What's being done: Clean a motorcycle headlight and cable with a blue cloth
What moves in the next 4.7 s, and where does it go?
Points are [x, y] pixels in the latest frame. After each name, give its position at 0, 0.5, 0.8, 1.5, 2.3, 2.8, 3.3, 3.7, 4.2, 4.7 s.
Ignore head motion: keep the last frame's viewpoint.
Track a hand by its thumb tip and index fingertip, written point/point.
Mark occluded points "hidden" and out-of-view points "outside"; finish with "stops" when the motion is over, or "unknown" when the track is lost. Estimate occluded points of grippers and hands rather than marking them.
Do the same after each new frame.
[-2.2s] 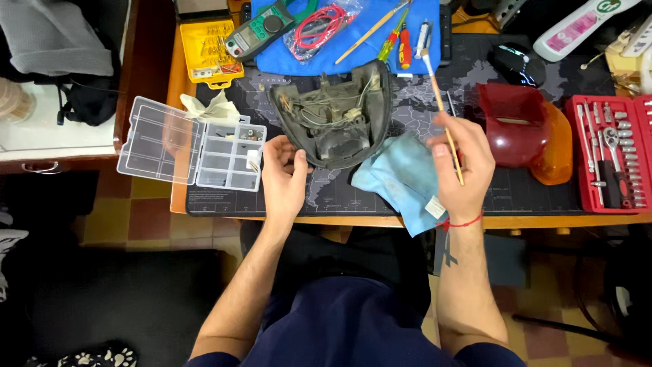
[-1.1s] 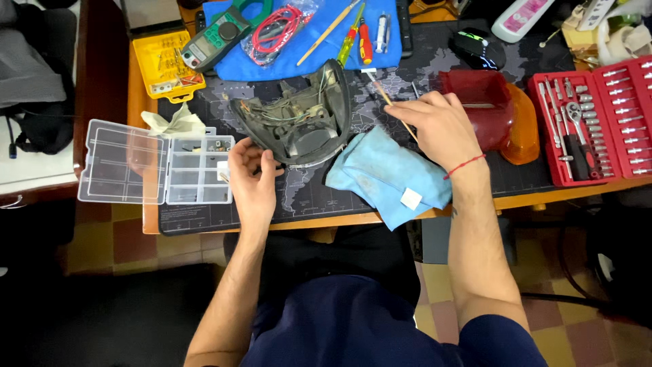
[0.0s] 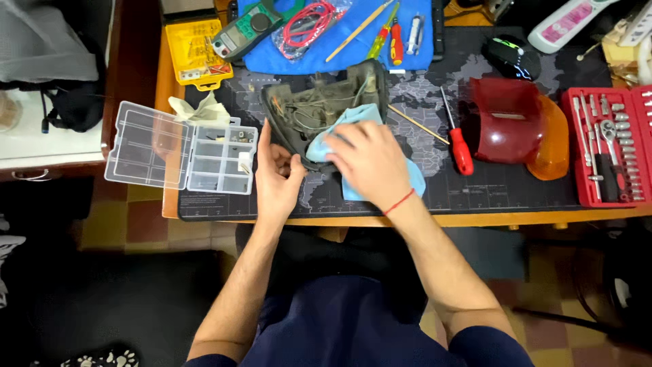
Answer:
light blue cleaning cloth: [365, 153] [371, 155] [381, 150] [370, 161] [367, 163] [373, 163] [375, 165] [376, 158] [379, 169] [390, 171]
left hand: [292, 159]/[262, 125] [294, 162]/[265, 127] [295, 161]/[266, 125] [294, 159]/[265, 123] [295, 160]/[266, 124] [296, 159]/[269, 122] [296, 159]/[269, 124] [296, 158]/[269, 124] [295, 163]/[266, 125] [348, 164]/[341, 139]
right hand: [325, 154]/[324, 140] [348, 144]/[339, 139] [374, 122]/[366, 118] [319, 150]/[321, 138] [329, 153]/[318, 145] [350, 147]/[334, 140] [363, 148]/[355, 137] [327, 161]/[312, 153] [369, 156]/[367, 142] [387, 156]/[378, 147]

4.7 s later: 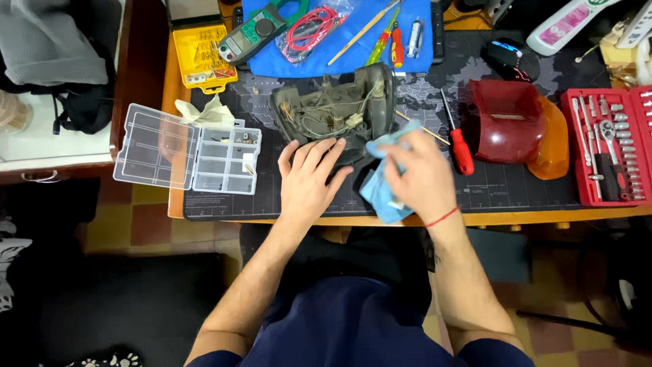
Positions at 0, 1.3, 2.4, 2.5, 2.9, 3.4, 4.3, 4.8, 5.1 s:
light blue cleaning cloth: [391, 171] [387, 164] [387, 168] [388, 172] [388, 168] [392, 151] [394, 151] [391, 141] [396, 146]
right hand: [389, 157]/[380, 148] [370, 150]/[352, 133] [373, 157]/[363, 139] [382, 157]/[374, 146] [374, 156]/[362, 138] [397, 134]/[382, 107] [393, 140]/[381, 123] [397, 113]/[385, 101] [386, 134]/[369, 126]

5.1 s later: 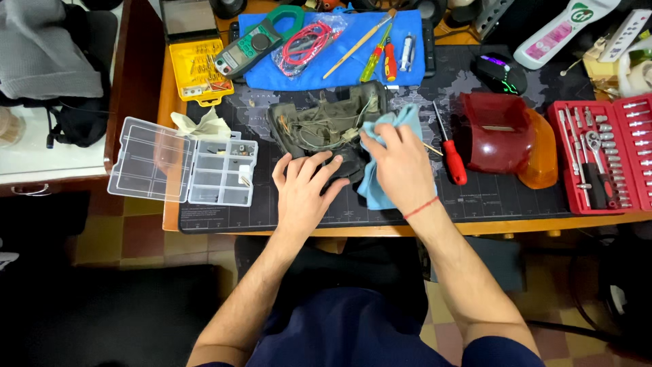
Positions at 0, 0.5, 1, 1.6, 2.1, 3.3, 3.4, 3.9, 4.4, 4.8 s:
black motorcycle light housing with wires: [328, 131] [331, 130] [332, 130] [331, 130] [331, 131] [331, 131] [326, 129] [354, 134] [357, 135] [348, 138]
light blue cleaning cloth: [391, 158] [386, 149] [390, 159] [383, 161] [386, 167] [372, 171] [372, 166] [393, 155] [394, 150] [388, 148]
left hand: [348, 179]/[339, 157] [348, 180]/[338, 158] [351, 185]/[339, 157] [350, 185]/[336, 160] [351, 184]/[337, 160] [294, 162]/[290, 154] [296, 163]/[297, 155] [324, 167]/[325, 182] [332, 154]/[331, 154] [317, 158]/[315, 149]
right hand: [382, 146]/[365, 139] [381, 129]/[365, 125] [385, 158]/[373, 153] [388, 161]/[364, 152] [380, 172]/[366, 163] [337, 185]/[326, 178] [353, 172]/[349, 169] [367, 178]/[360, 169] [356, 170]/[356, 165] [354, 197]/[353, 175]

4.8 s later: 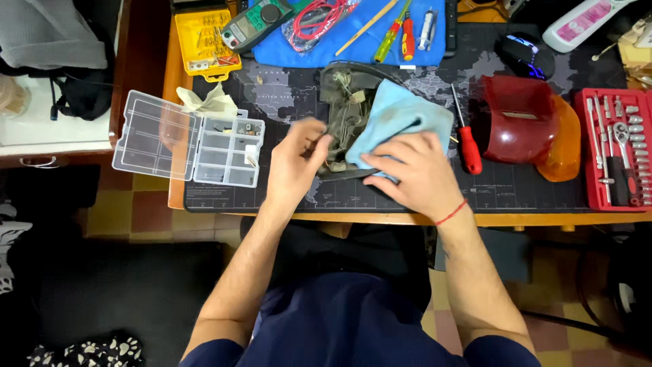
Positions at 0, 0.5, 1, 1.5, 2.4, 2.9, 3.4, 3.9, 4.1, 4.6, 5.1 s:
light blue cleaning cloth: [401, 131] [403, 129] [405, 128] [403, 128] [403, 128] [411, 134] [432, 137] [400, 143] [406, 142] [436, 133] [412, 137]
left hand: [326, 139]/[325, 129] [347, 178]/[347, 140] [344, 178]/[340, 137] [345, 178]/[337, 134] [342, 178]/[336, 134] [341, 179]/[337, 137] [323, 165]/[317, 125] [326, 173]/[319, 130] [331, 174]/[324, 133] [348, 160]/[337, 119] [351, 121]/[352, 119]
right hand: [363, 181]/[362, 158] [353, 183]/[352, 168] [352, 184]/[346, 170] [368, 175]/[357, 165] [349, 183]/[347, 161] [416, 142]/[419, 137] [421, 131]/[427, 125] [344, 172]/[336, 152] [384, 162]/[364, 163] [476, 99]/[476, 91] [432, 114]/[428, 114]

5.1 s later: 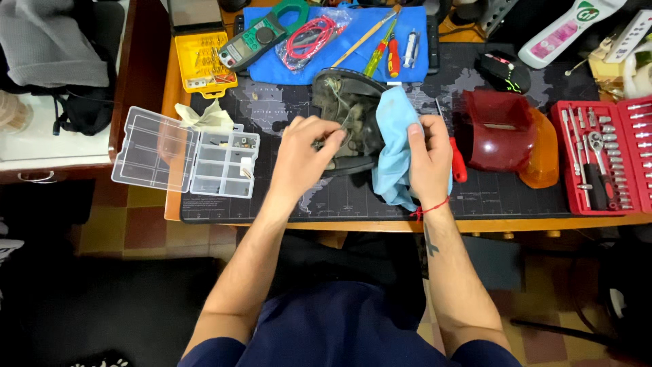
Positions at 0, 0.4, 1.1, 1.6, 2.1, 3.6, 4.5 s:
black motorcycle light housing with wires: [356, 122] [355, 122] [355, 120] [360, 126] [360, 128] [341, 141] hidden
light blue cleaning cloth: [399, 148] [402, 144] [389, 151] [453, 151] [413, 141] [426, 139] [374, 156]
left hand: [342, 133]/[343, 132] [340, 149]/[349, 144] [347, 158]/[355, 154] [330, 139]/[335, 127] [326, 138]/[328, 126] [374, 152]/[365, 125] [370, 163]/[369, 109]
right hand: [417, 126]/[413, 126] [430, 118]/[423, 120] [384, 130]/[389, 130] [503, 134]/[519, 124] [425, 124]/[428, 106] [441, 115]/[446, 91] [392, 99]/[384, 104]

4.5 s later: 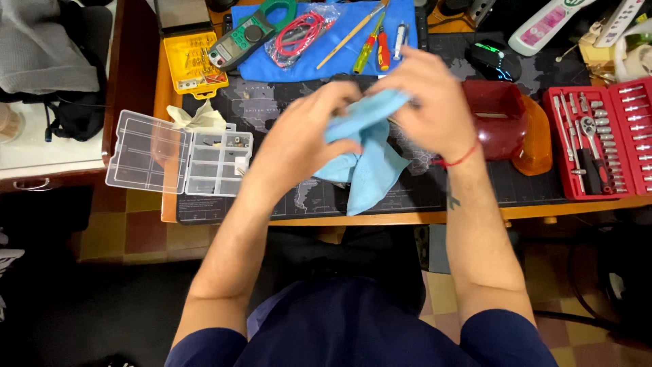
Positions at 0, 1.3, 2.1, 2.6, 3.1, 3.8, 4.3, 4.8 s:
black motorcycle light housing with wires: hidden [322, 136] [331, 141] [331, 118] [328, 123] [325, 117] stops
light blue cleaning cloth: [365, 148] [374, 167] [389, 171] [443, 139] [413, 111] [390, 164] [400, 146] [400, 152]
left hand: [361, 156]/[358, 101] [307, 167]/[343, 179] [323, 184]/[315, 178] [325, 159]/[323, 155] [355, 178]/[351, 156] [348, 135]/[355, 122] [345, 142]/[337, 115] [373, 144]/[399, 117]
right hand: [380, 90]/[372, 96] [449, 159]/[431, 159] [410, 126]/[412, 122] [494, 99]/[483, 102] [469, 90]/[462, 76] [437, 127]/[435, 124] [444, 125]/[458, 108] [438, 133]/[448, 143]

